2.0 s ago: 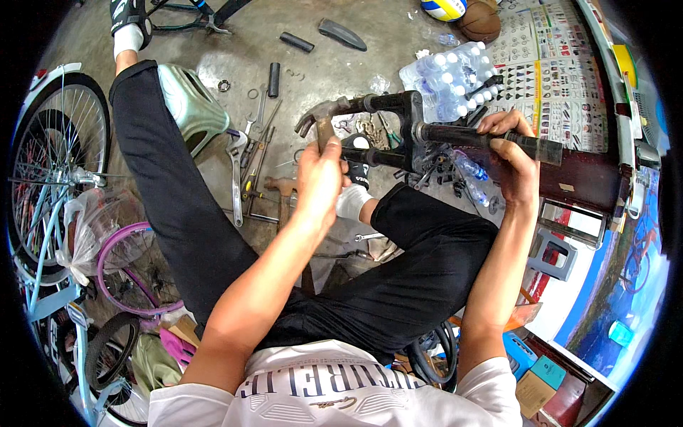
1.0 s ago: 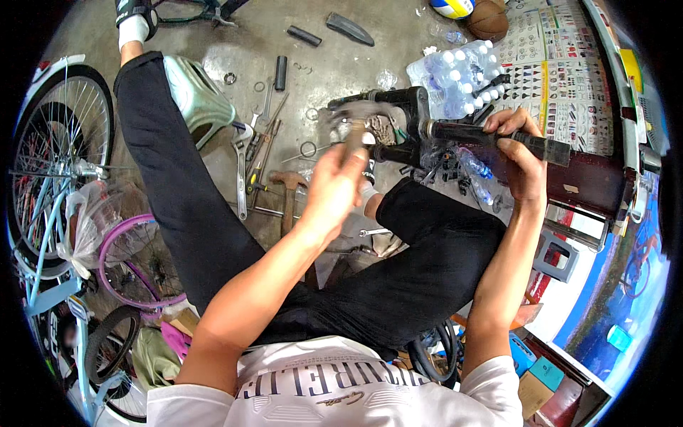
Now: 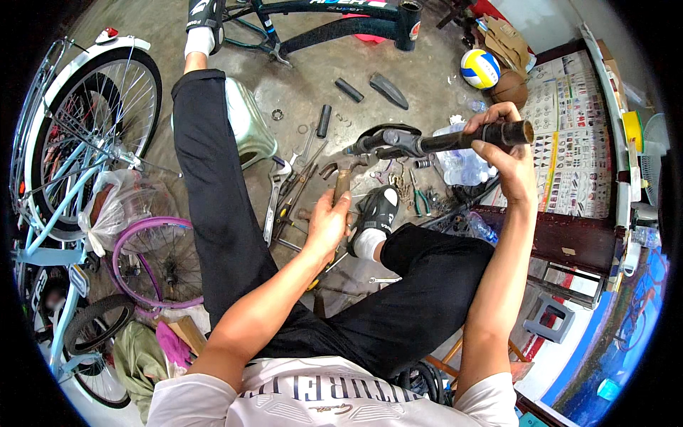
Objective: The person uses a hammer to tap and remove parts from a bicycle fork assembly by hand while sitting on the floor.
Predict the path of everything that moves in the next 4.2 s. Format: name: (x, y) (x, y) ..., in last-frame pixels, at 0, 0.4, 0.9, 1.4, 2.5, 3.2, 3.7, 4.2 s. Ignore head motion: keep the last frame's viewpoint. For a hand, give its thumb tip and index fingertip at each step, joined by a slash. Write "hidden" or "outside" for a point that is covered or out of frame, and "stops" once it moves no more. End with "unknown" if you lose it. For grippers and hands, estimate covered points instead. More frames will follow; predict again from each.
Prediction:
black bicycle suspension fork: (411, 143) (414, 149) (422, 149) (424, 155) (413, 150) (425, 137) (416, 132) (414, 131)
claw hammer with short wooden handle: (344, 178) (342, 158) (348, 122) (356, 137) hidden hidden hidden (314, 209)
small metal headset ring: hidden hidden hidden hidden hidden (463, 118) (492, 104) (496, 106)
left hand: (349, 191)/(352, 197) (352, 170)/(353, 175) (375, 136)/(370, 136) (363, 148)/(362, 155) (377, 175)/(373, 141) (396, 148)/(396, 125) (396, 147)/(396, 123) (392, 143)/(392, 120)
right hand: (477, 141)/(486, 125) (488, 123)/(487, 135) (487, 124)/(489, 135) (490, 143)/(494, 135) (422, 165)/(427, 150) (453, 130)/(465, 111) (480, 113)/(501, 94) (468, 132)/(493, 102)

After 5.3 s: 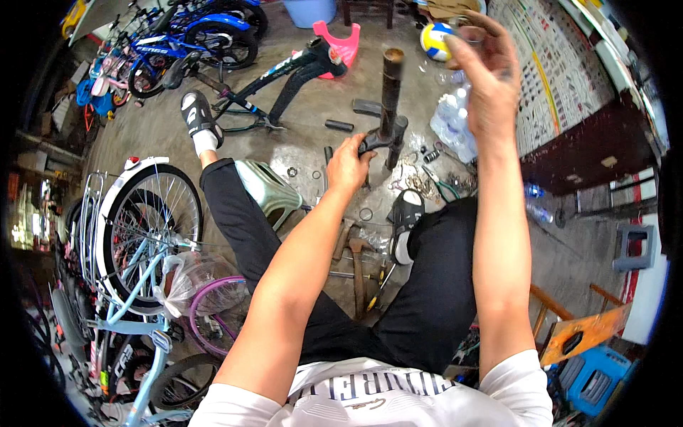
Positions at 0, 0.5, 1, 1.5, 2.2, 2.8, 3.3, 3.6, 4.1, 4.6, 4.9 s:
black bicycle suspension fork: (384, 138) (350, 109) (369, 122) (355, 154) (381, 137) (376, 201) (395, 107) (399, 108) (386, 122) stops
small metal headset ring: (470, 37) (472, 342) hidden hidden hidden hidden hidden hidden hidden hidden hidden
left hand: (372, 155)/(363, 137) (348, 128)/(336, 114) (359, 141)/(349, 126) (352, 174)/(339, 159) (334, 174)/(369, 187) (373, 237)/(380, 244) (402, 133)/(401, 139) (406, 134)/(401, 139) (347, 204)/(350, 204) (345, 248)/(333, 253) (348, 251)/(336, 251)
right hand: (450, 42)/(468, 15) (463, 342)/(476, 340) (535, 226)/(547, 212) (406, 126)/(413, 107) (389, 152)/(386, 117) (436, 123)/(438, 109) (439, 128)/(445, 120) (434, 135)/(442, 124) (424, 114)/(432, 112) (412, 114)/(421, 115) (406, 117)/(414, 115)

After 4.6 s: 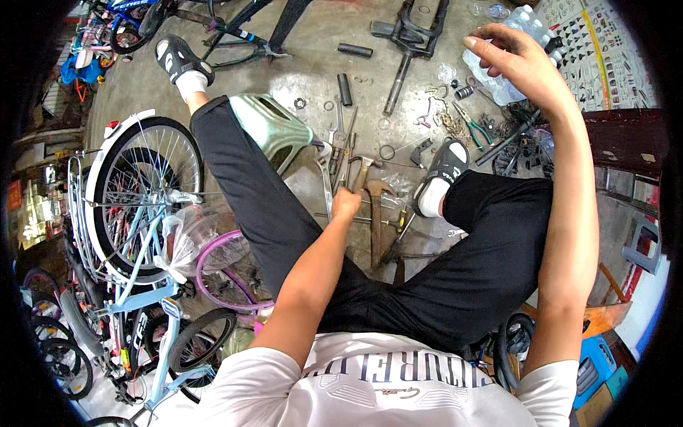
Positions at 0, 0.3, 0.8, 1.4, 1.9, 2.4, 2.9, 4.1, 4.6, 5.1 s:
claw hammer with short wooden handle: (362, 176) (361, 175) (349, 179) (346, 182) (346, 182) (346, 182) (346, 182) hidden hidden hidden
pale green plastic stool: (273, 129) (273, 129) (273, 129) (250, 133) (280, 162) stops
large silver adjustable wrench: (326, 179) (326, 179) (326, 179) (326, 179) (326, 179) (327, 176) (319, 180) (602, 306) (472, 344) (484, 335)
left hand: (361, 190)/(347, 193) (364, 193)/(350, 191) (343, 196)/(330, 189) (305, 161)/(292, 142) (335, 187)/(323, 181) (333, 188)/(322, 183) (322, 178)/(311, 179) (328, 130)/(332, 123) (329, 148)/(330, 148) (611, 233)/(606, 214)
right hand: (467, 43)/(474, 46) (457, 46)/(464, 45) (442, 53)/(453, 49) (422, 32)/(434, 29) (435, 49)/(449, 47) (419, 63)/(435, 58) (467, 110)/(482, 104) (642, 287)/(641, 262) (464, 318)/(461, 319) (486, 297)/(491, 298)

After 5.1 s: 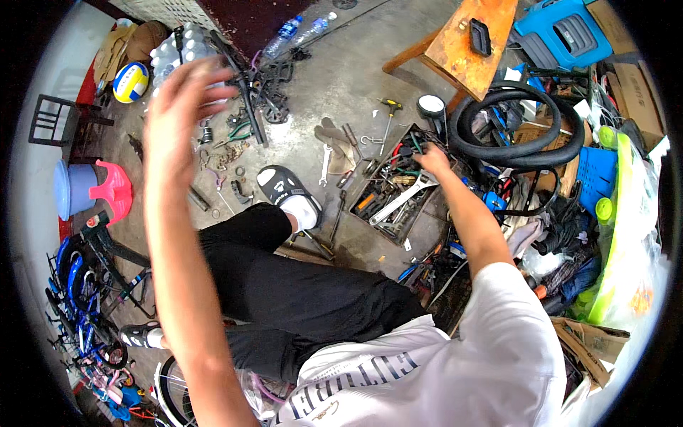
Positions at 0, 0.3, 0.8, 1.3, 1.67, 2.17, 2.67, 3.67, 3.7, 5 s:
dirty beige work gloves: (335, 145) (335, 145) (335, 145) (335, 145) (335, 145) (335, 145) (335, 145) (492, 174) (520, 171) hidden
green-handled pliers: (411, 158) (410, 166) (409, 177) (411, 213) (411, 213) (411, 213) (411, 213) (411, 213) (411, 213) hidden
left hand: (205, 68)/(215, 59) (319, 150)/(312, 137) (317, 138)/(306, 129) (322, 141)/(311, 132) (318, 132)/(305, 124) (325, 127)/(315, 117) (319, 117)/(307, 105) (340, 113)/(330, 100) (341, 114)/(331, 101) (323, 118)/(314, 101)
right hand: (415, 155)/(423, 146) (418, 160)/(428, 156) (427, 164)/(422, 154) (365, 175)/(370, 164) (388, 189)/(392, 180) (379, 197)/(382, 173) (390, 190)/(397, 166) (506, 177)/(514, 164) (535, 176)/(542, 163) (375, 152)/(378, 136)

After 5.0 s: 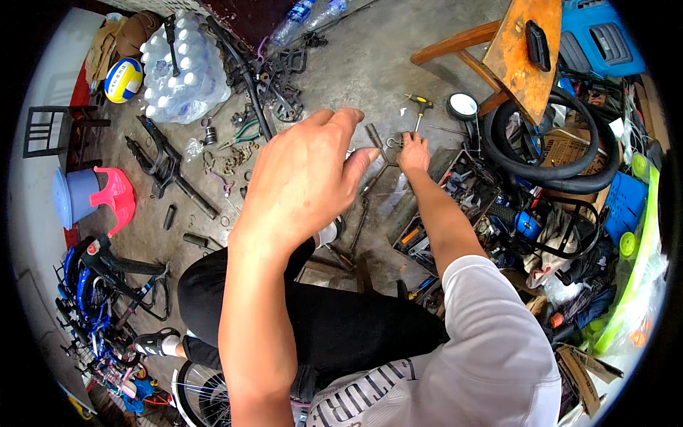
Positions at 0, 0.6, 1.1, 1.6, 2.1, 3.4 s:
yellow and black T-handle wrench: (418, 113) (418, 113) (420, 117) (462, 186) hidden hidden
small S-shaped metal hook tool: (397, 143) (447, 191) hidden hidden hidden hidden
Y-shaped socket wrench: (384, 161) (384, 161) (384, 161) (384, 161) (387, 164) (483, 222)
left hand: (365, 151)/(351, 122) (378, 148)/(367, 119) (367, 156)/(351, 127) (385, 138)/(369, 117) (348, 153)/(334, 141) (44, 227)/(50, 146)
right hand: (402, 154)/(407, 135) (436, 195)/(441, 198) (408, 141)/(421, 139) (438, 221)/(440, 211) (373, 185)/(383, 184) (470, 230)/(482, 222)

